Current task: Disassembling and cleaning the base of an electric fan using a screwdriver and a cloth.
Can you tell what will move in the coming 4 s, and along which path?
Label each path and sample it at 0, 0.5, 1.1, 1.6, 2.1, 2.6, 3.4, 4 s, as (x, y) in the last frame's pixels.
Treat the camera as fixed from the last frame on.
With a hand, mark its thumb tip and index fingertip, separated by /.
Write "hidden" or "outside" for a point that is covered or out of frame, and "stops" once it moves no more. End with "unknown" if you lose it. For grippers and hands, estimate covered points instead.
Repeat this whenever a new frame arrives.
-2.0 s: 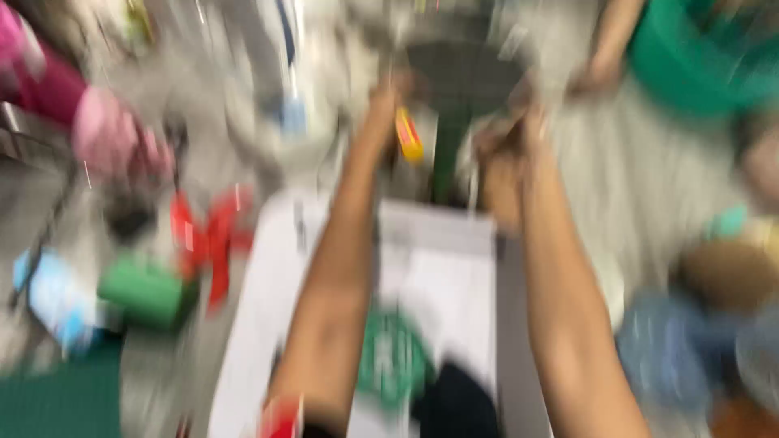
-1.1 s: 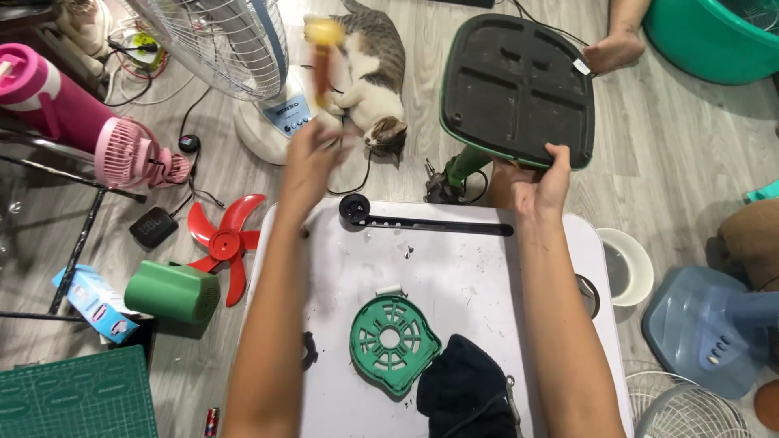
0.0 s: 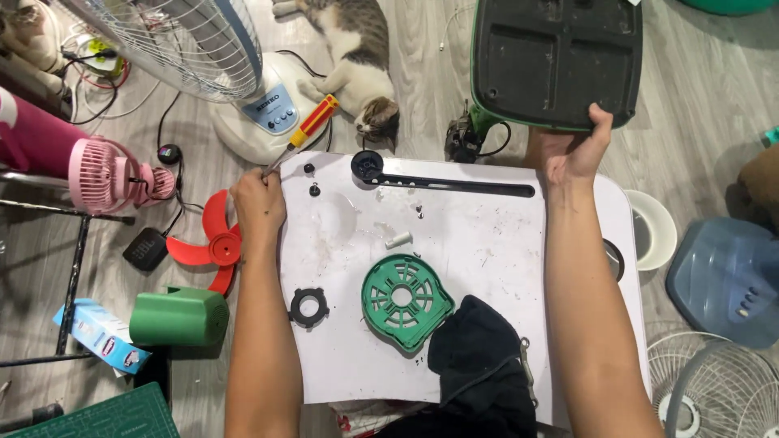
green fan base with black underside: (557, 51) (550, 57) (579, 64) (578, 61) (559, 62) (537, 101) (530, 135) (531, 138)
red and yellow screwdriver: (307, 129) (319, 129) (316, 127) (315, 124) (305, 132) (273, 181) (269, 192) (269, 198)
white lap table: (448, 286) (450, 283) (443, 278) (444, 275) (441, 280) (431, 317) (427, 321) (421, 326)
small black rubber foot with screw: (493, 94) (480, 109) (505, 84) (505, 105) (482, 111) (447, 154) (431, 189) (428, 181)
left hand: (271, 173)/(273, 189) (274, 170)/(278, 186) (279, 163)/(274, 184) (277, 159)/(274, 177) (264, 180)/(268, 191) (235, 233)/(239, 245) (230, 242)/(232, 256) (221, 243)/(224, 248)
right hand: (595, 101)/(589, 88) (584, 109)/(581, 93) (613, 108)/(597, 88) (622, 109)/(601, 87) (606, 109)/(582, 108) (580, 155)/(559, 143) (554, 198)/(551, 185) (612, 193)/(642, 171)

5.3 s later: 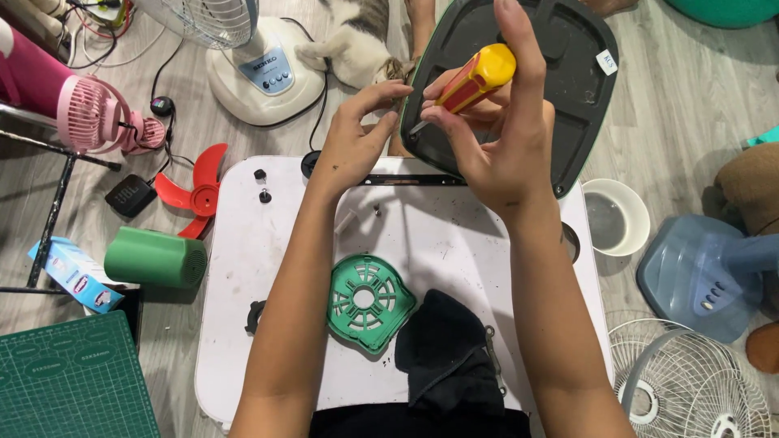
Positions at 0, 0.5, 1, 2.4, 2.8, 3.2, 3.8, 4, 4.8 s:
red and yellow screwdriver: (465, 89) (450, 95) (445, 97) (432, 126) (439, 118) (434, 119) (432, 130) (446, 125) (448, 115)
left hand: (392, 121)/(409, 95) (398, 119)/(413, 108) (399, 120)/(414, 116) (409, 139)/(419, 118) (398, 145)/(417, 124) (423, 165)/(416, 150) (420, 164)/(420, 157) stops
right hand: (424, 109)/(503, 13) (408, 115)/(476, 30) (410, 118)/(474, 28) (399, 127)/(426, 86) (422, 133)/(430, 75) (432, 133)/(423, 67) (422, 146)/(410, 82) (418, 142)/(425, 78) (430, 146)/(418, 85)

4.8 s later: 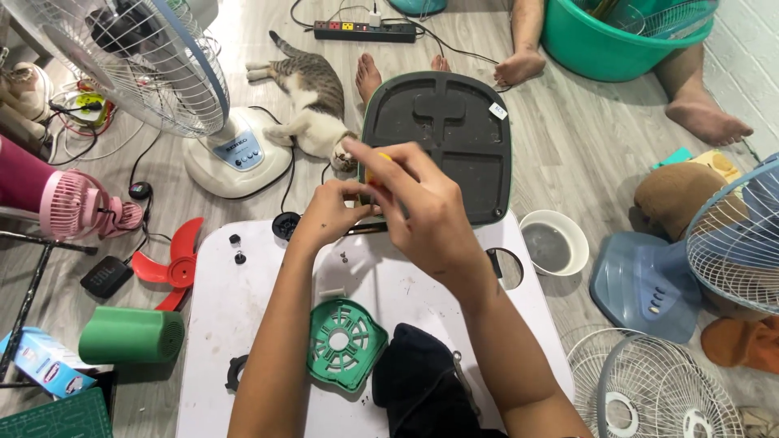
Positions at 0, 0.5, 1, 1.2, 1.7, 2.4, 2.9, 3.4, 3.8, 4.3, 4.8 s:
red and yellow screwdriver: (377, 168) (388, 166) (376, 164) (371, 160) (351, 147) (360, 140) (374, 146) (368, 157) (377, 162) (387, 158) (383, 166)
left hand: (371, 213)/(374, 200) (369, 209)/(372, 188) (361, 198)/(365, 193) (367, 193)/(361, 188) (364, 182)/(363, 170) (368, 200)/(374, 185) (371, 197)/(373, 191) (374, 197)/(380, 196) (379, 196)/(378, 190) (380, 202)/(382, 183) (377, 204)/(381, 188)
right hand: (368, 192)/(350, 148) (370, 189)/(357, 155) (369, 185)/(367, 120) (351, 187)/(358, 123) (349, 168)/(347, 146) (354, 163)/(361, 147) (363, 172)/(367, 178) (357, 179)/(362, 177) (365, 181)/(365, 193) (358, 196)/(388, 113) (372, 171)/(366, 120)

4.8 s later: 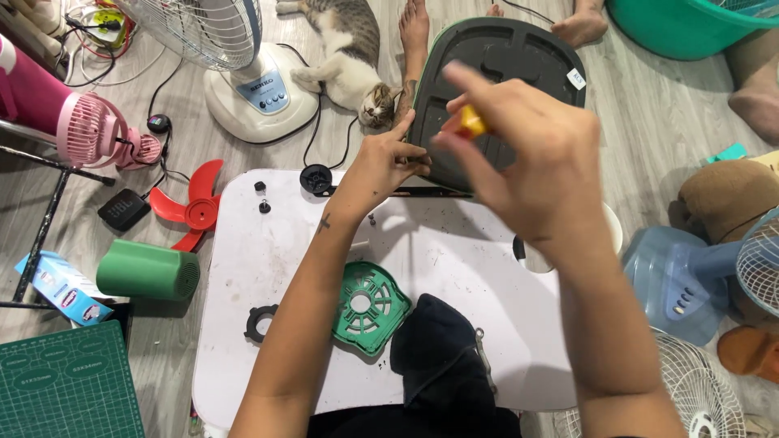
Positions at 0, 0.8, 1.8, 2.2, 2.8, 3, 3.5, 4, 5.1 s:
red and yellow screwdriver: (461, 125) (456, 122) (461, 123) (450, 126) (452, 137) (453, 133) (442, 146) (449, 144) (470, 117)
left hand: (417, 171)/(425, 153) (421, 172)/(427, 154) (425, 177)/(426, 163) (426, 180)/(423, 169) (427, 182)/(428, 163) (428, 181)/(427, 164) (420, 179)/(425, 169) (426, 182)/(427, 165) (425, 176)/(425, 162)
right hand: (445, 130)/(455, 68) (463, 158)/(418, 107) (454, 153)/(430, 114) (418, 152)/(416, 107) (444, 157)/(434, 108) (429, 146)/(435, 107) (425, 162)/(425, 112) (452, 167)/(428, 133) (474, 147)/(431, 132)

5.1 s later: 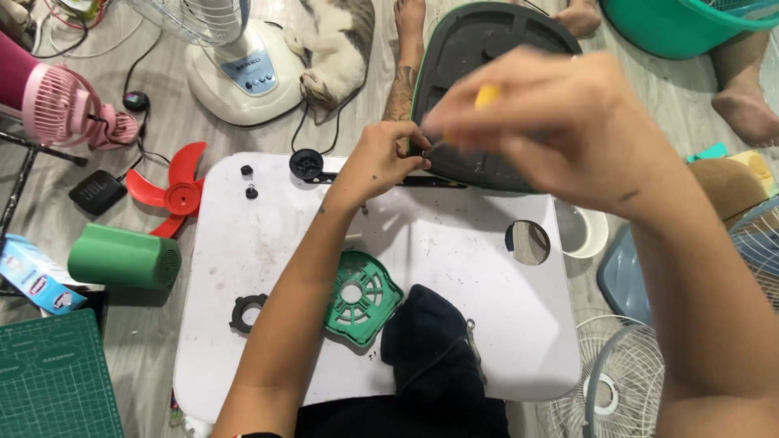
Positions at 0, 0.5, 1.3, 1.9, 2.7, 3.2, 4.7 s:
red and yellow screwdriver: (477, 107) (462, 119) (472, 116) (477, 121) (464, 135) (469, 139) (701, 201)
right hand: (480, 138)/(436, 122) (437, 144)/(418, 96) (444, 132)/(454, 92) (443, 149)/(462, 95) (480, 167)/(441, 139) (470, 162)/(452, 106) (697, 190)/outside

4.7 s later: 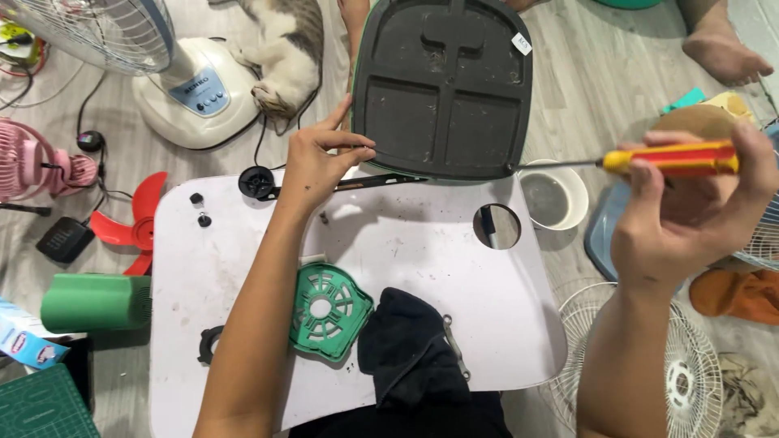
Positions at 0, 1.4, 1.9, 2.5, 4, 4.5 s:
red and yellow screwdriver: (645, 161) (654, 158) (607, 172) (621, 172) (621, 183) (627, 182)
small black rubber foot with screw: (370, 148) (375, 145) (371, 147) hidden (227, 211) (229, 216)
left hand: (369, 159)/(366, 145) (369, 157)/(373, 142) (372, 155)/(370, 145) (369, 158)/(379, 147) (230, 224)/(234, 204) (224, 225)/(229, 211)
right hand: (645, 149)/(735, 125) (666, 147)/(752, 131) (610, 189)/(659, 157) (612, 159)/(708, 142) (621, 177)/(690, 162) (598, 179)/(700, 165)

